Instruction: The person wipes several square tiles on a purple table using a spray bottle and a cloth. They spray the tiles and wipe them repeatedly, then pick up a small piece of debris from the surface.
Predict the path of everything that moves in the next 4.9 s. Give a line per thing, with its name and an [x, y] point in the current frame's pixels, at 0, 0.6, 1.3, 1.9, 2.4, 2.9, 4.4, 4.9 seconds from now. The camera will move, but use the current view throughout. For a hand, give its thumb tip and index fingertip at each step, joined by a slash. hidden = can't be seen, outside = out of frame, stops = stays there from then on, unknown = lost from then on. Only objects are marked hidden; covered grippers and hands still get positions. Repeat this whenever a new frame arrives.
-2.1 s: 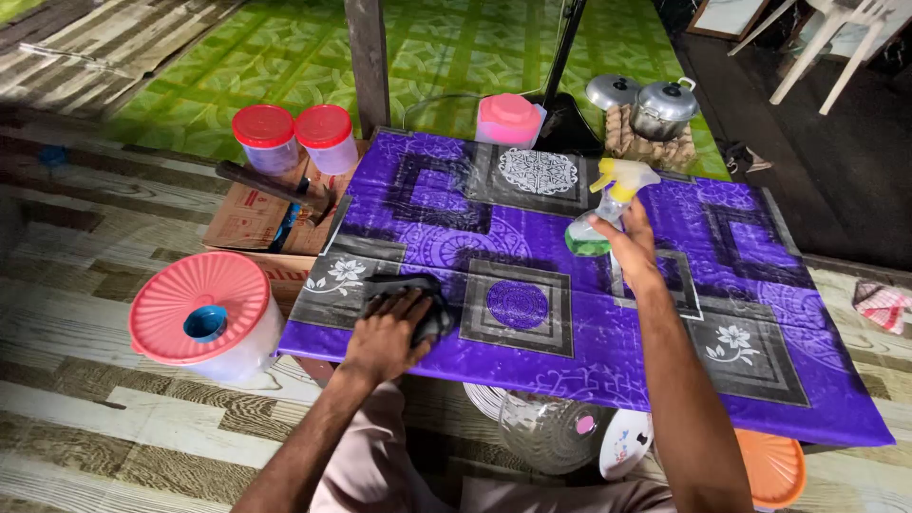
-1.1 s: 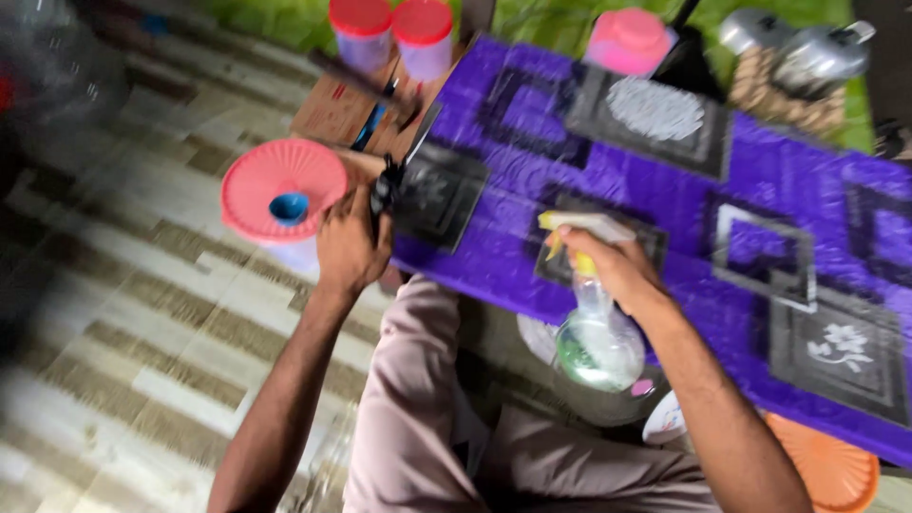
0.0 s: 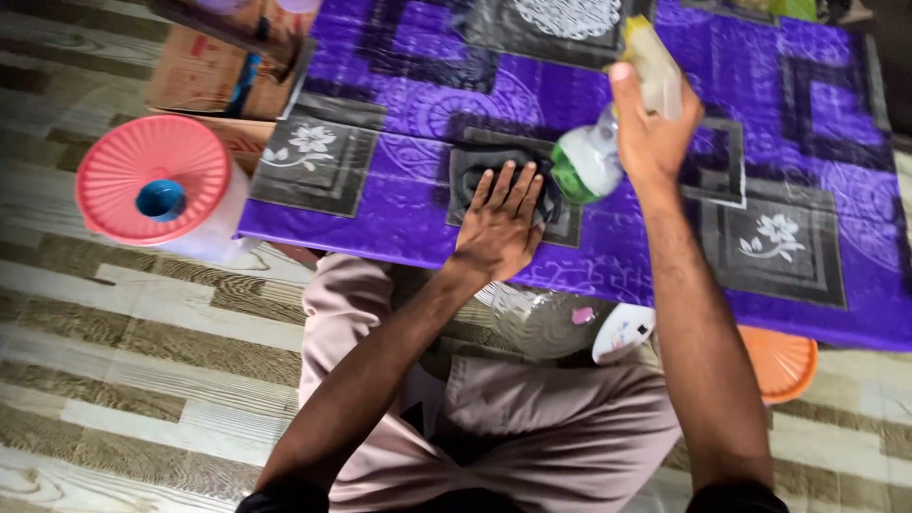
dark grey cloth: [502, 178] [466, 193] [251, 141] [368, 120] [372, 182] [278, 148] [331, 185] [282, 122]
left hand: [542, 225]/[539, 176] [490, 246]/[488, 204] [289, 177]/[274, 139] [411, 169]/[400, 129] [412, 245]/[405, 220] [333, 195]/[317, 159] [346, 242]/[332, 200] [302, 168]/[283, 129]
right hand: [619, 66]/[632, 52] [478, 212]/[478, 176] [237, 137]/[239, 119] [379, 127]/[373, 110] [381, 210]/[382, 177] [283, 160]/[279, 141] [343, 233]/[336, 186] [288, 157]/[285, 116]

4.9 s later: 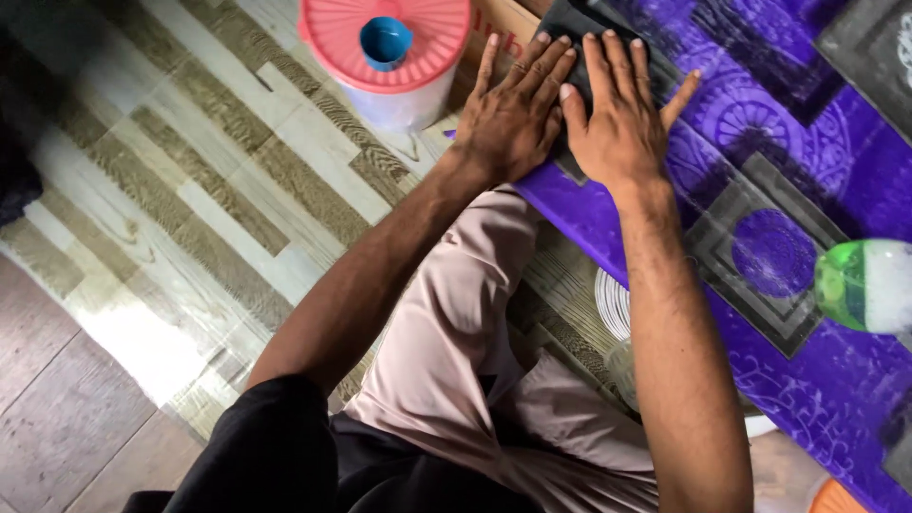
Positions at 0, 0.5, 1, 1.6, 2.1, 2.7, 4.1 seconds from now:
dark grey cloth: [584, 43] [719, 130] [726, 210] [703, 86] [772, 139] [700, 229] [733, 262]
left hand: [563, 108]/[573, 49] [689, 191]/[712, 140] [687, 282]/[715, 231] [636, 148]/[668, 96] [714, 195]/[748, 147] [642, 293]/[676, 237] [675, 298]/[712, 266]
right hand: [566, 90]/[589, 37] [694, 175]/[723, 131] [680, 254]/[730, 212] [656, 128]/[708, 80] [746, 173]/[791, 137] [654, 274]/[691, 223] [675, 297]/[714, 255]

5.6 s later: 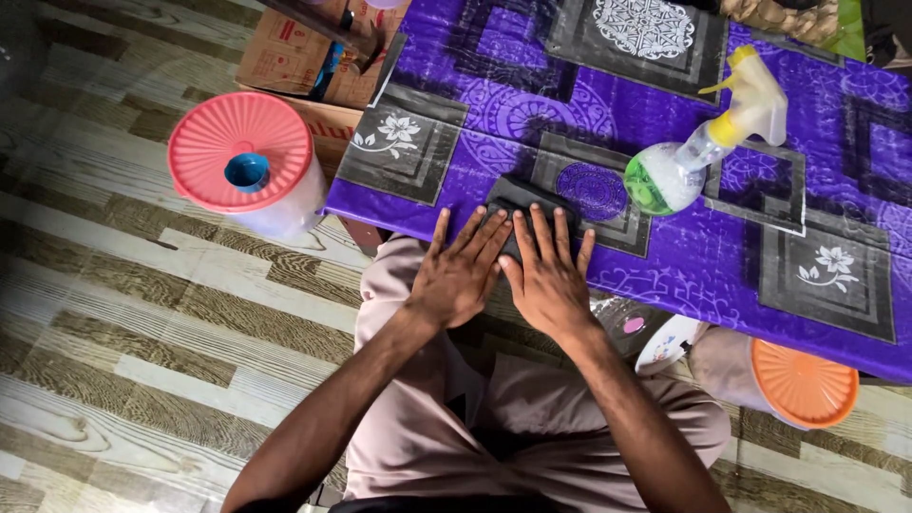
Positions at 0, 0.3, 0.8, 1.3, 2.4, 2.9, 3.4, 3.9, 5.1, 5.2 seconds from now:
dark grey cloth: [530, 211] [511, 154] [503, 96] [494, 155] [458, 92] [455, 139] [436, 165] [418, 92] [397, 154] [394, 132]
left hand: [500, 267]/[511, 222] [492, 205]/[500, 167] [488, 146]/[493, 108] [471, 212]/[477, 169] [452, 139]/[448, 104] [437, 192]/[439, 150] [419, 227]/[419, 181] [407, 143]/[405, 104] [382, 210]/[382, 166] [379, 191]/[377, 147]
right hand: [504, 259]/[518, 214] [493, 201]/[504, 161] [490, 134]/[499, 99] [477, 203]/[486, 161] [446, 128]/[454, 95] [438, 181]/[446, 144] [419, 209]/[427, 172] [406, 128]/[413, 96] [384, 197]/[389, 160] [380, 178]/[385, 142]

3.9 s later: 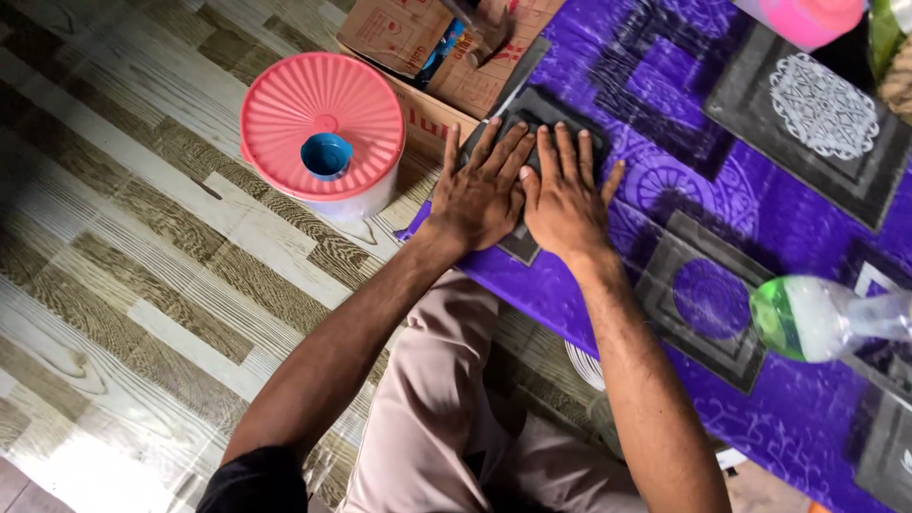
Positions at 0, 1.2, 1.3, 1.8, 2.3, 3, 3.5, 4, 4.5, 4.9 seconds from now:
dark grey cloth: [553, 131] [513, 207] [516, 179] [521, 111] [469, 192] [565, 83] outside outside [625, 39] [596, 139]
left hand: [519, 186]/[530, 137] [476, 266]/[491, 216] [477, 240]/[490, 189] [482, 162]/[492, 117] [438, 264]/[447, 208] [526, 142]/[539, 100] [593, 24]/outside [604, 4]/outside [583, 92]/[599, 45] [558, 189]/[568, 145]
right hand: [526, 170]/[543, 132] [483, 252]/[498, 206] [483, 226]/[498, 182] [486, 147]/[503, 107] [444, 248]/[452, 197] [537, 123]/[548, 90] outside outside [602, 66]/[615, 32] [573, 173]/[587, 134]

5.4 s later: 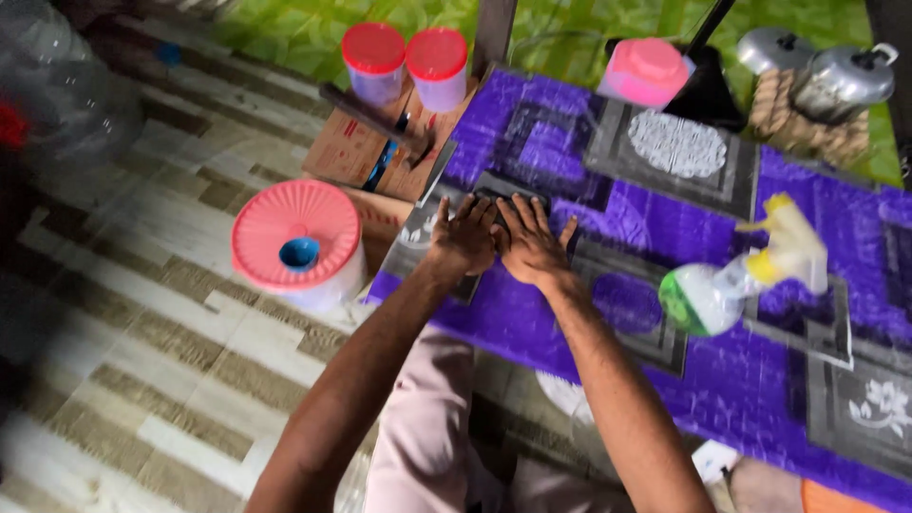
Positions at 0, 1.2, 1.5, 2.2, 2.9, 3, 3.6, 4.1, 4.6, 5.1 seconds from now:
dark grey cloth: [509, 201] [548, 91] [550, 114] [540, 213] [554, 217] [561, 201] [583, 111] [596, 88] [586, 128] [572, 207]
left hand: [494, 232]/[494, 209] [532, 114]/[532, 99] [527, 142]/[531, 124] [513, 251]/[518, 220] [528, 239]/[532, 220] [536, 226]/[539, 206] [563, 130]/[566, 119] [572, 106]/[575, 94] [570, 152]/[570, 138] [552, 237]/[552, 216]
right hand: [498, 228]/[501, 201] [536, 110]/[542, 91] [535, 132]/[542, 113] [525, 237]/[531, 209] [535, 240]/[546, 220] [543, 228]/[553, 206] [563, 139]/[577, 124] [579, 105]/[588, 86] [571, 150]/[579, 130] [554, 242]/[564, 208]

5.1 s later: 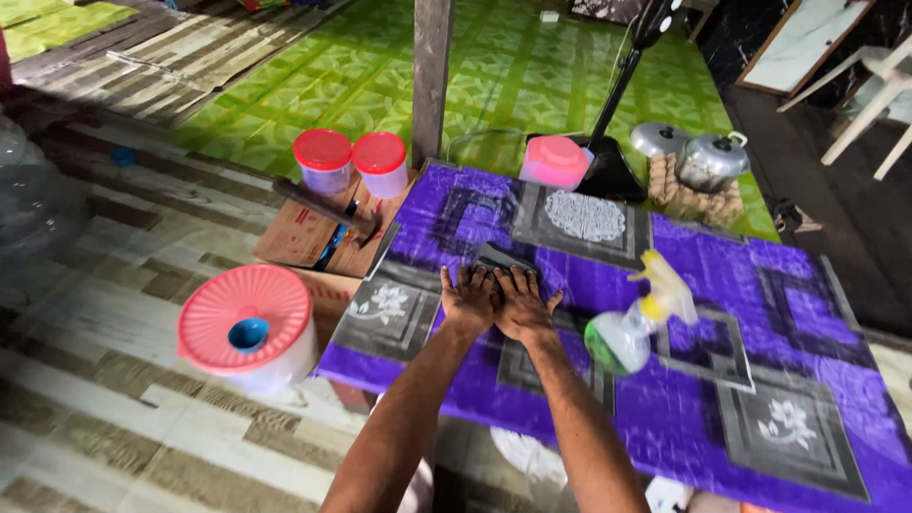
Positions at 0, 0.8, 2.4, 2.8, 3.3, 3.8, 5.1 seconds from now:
dark grey cloth: [504, 268] [505, 297] [533, 180] [528, 206] [516, 263] [517, 293] [407, 347]
left hand: [490, 295]/[490, 278] [456, 299]/[453, 281] [518, 197]/[517, 187] [510, 238]/[513, 214] [502, 289]/[503, 270] [497, 331]/[497, 308] [389, 389]/[387, 369]
right hand: [492, 300]/[498, 269] [503, 329]/[500, 295] [524, 186]/[529, 176] [516, 231]/[523, 210] [502, 294]/[511, 265] [504, 321]/[513, 296] [396, 382]/[402, 357]

